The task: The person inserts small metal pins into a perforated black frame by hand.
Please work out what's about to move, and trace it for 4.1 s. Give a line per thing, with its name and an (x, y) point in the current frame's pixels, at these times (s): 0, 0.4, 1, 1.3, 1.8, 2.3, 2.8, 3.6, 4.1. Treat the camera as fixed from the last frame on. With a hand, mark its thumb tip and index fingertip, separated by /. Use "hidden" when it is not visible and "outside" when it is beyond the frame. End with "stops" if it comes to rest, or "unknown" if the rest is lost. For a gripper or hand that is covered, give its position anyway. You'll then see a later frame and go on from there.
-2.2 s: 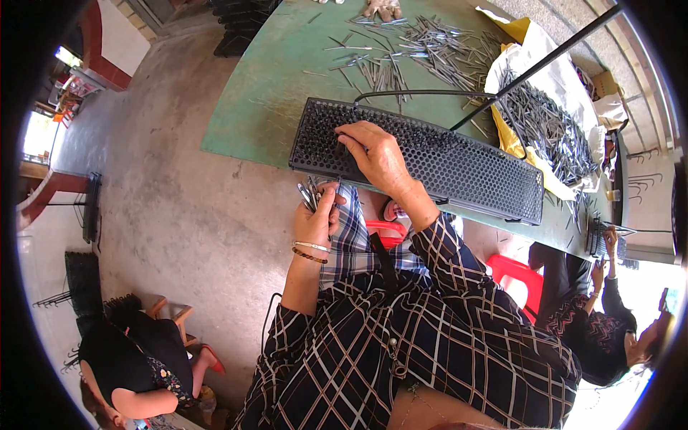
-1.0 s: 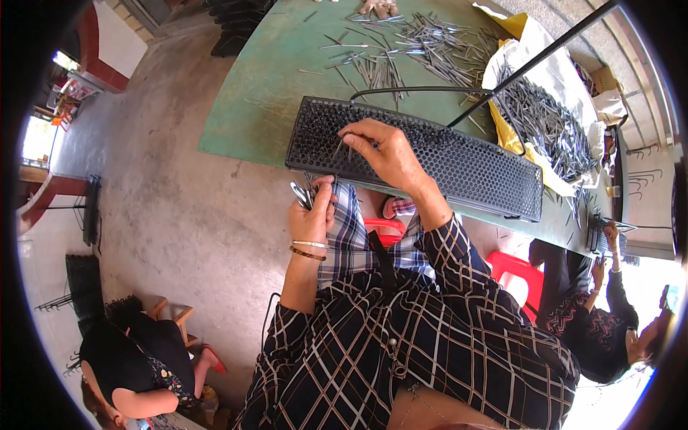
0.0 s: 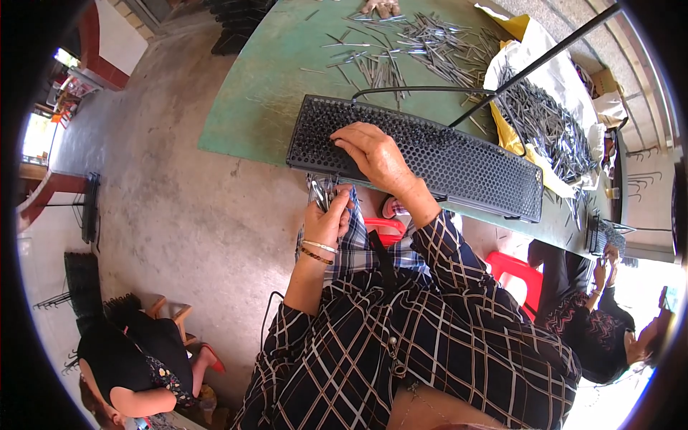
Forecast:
bundle of metal pins: (320, 196) (330, 196) (330, 199) (334, 199) (329, 201) (334, 196) (336, 193) (349, 194) (342, 191)
left hand: (345, 193)/(351, 191) (351, 194)/(357, 192) (352, 197)/(357, 195) (356, 198)/(361, 195) (353, 201)/(361, 199) (352, 193)/(360, 191) (355, 189)/(363, 190) (364, 196)/(371, 196) (359, 187)/(366, 186)
right hand: (343, 146)/(339, 136) (342, 148)/(340, 139) (342, 149)/(340, 139) (339, 149)/(338, 140) (333, 151)/(330, 142) (358, 153)/(356, 144) (355, 164)/(355, 157) (358, 142)/(359, 132) (364, 174)/(365, 169)

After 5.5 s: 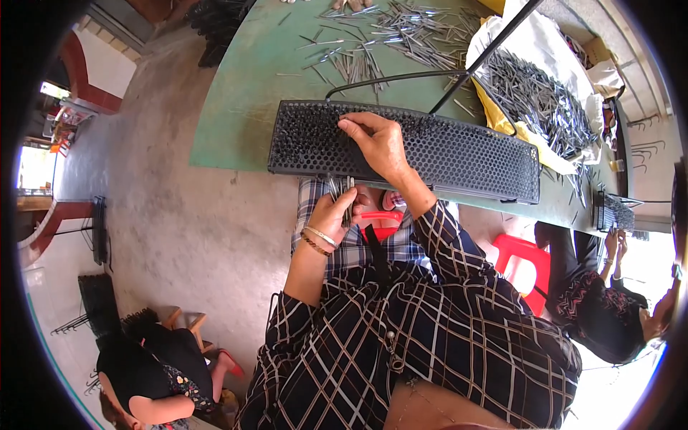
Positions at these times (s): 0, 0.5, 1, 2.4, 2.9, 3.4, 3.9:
left hand: (353, 188)/(363, 190) (354, 188)/(364, 189) (362, 193)/(370, 191) (369, 195)/(377, 191) (360, 189)/(369, 188) (357, 186)/(367, 186) (354, 181)/(364, 178)
right hand: (344, 127)/(345, 121) (342, 131)/(344, 123) (347, 125)/(346, 119) (342, 132)/(341, 123) (342, 144)/(338, 130) (344, 144)/(341, 131) (342, 137)/(342, 130)

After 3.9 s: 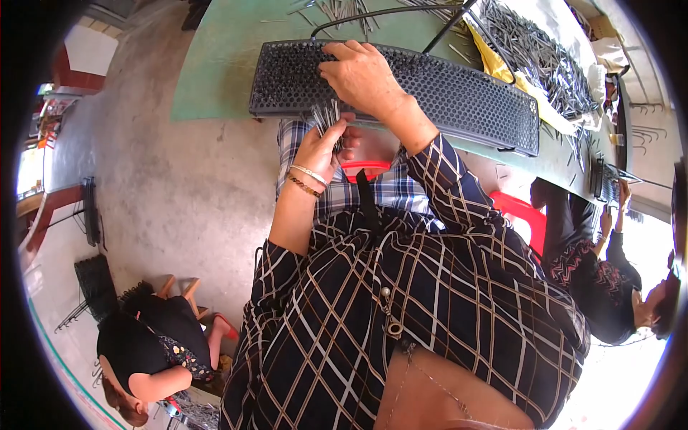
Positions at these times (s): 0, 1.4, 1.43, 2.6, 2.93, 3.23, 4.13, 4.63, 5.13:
bundle of metal pins: (327, 119) (334, 123) (334, 122) (333, 129) (335, 129) (334, 129) (336, 129) (342, 130) (347, 132)
left hand: (341, 120)/(351, 118) (349, 123)/(363, 121) (349, 122)/(362, 121) (347, 127)/(359, 126) stops
right hand: (328, 75)/(327, 69) (354, 102)/(351, 100) (355, 99)/(351, 97) (365, 58)/(365, 50) (365, 60)/(366, 51) (363, 61)/(363, 52) (358, 66)/(358, 56) (357, 70)/(356, 59) (357, 73)/(354, 63)

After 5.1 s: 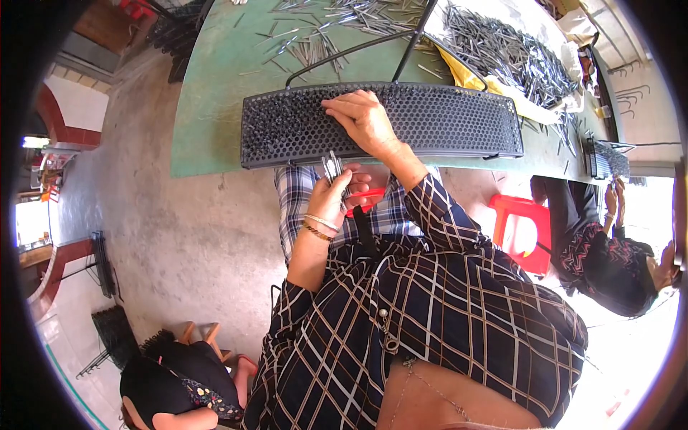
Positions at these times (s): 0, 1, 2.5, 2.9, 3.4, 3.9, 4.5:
bundle of metal pins: (333, 170) (326, 167) (319, 164) (313, 167) (323, 168) stops
left hand: (346, 170)/(357, 167) (337, 163)/(347, 164) (335, 161)/(342, 157) (329, 162)/(336, 158) (334, 166)/(343, 164) stops
right hand: (331, 113)/(327, 104) (338, 112)/(336, 101) (341, 146)/(338, 142) (341, 140)/(341, 138) (322, 101)/(322, 95) (318, 119)/(316, 112) (320, 117)/(319, 108)

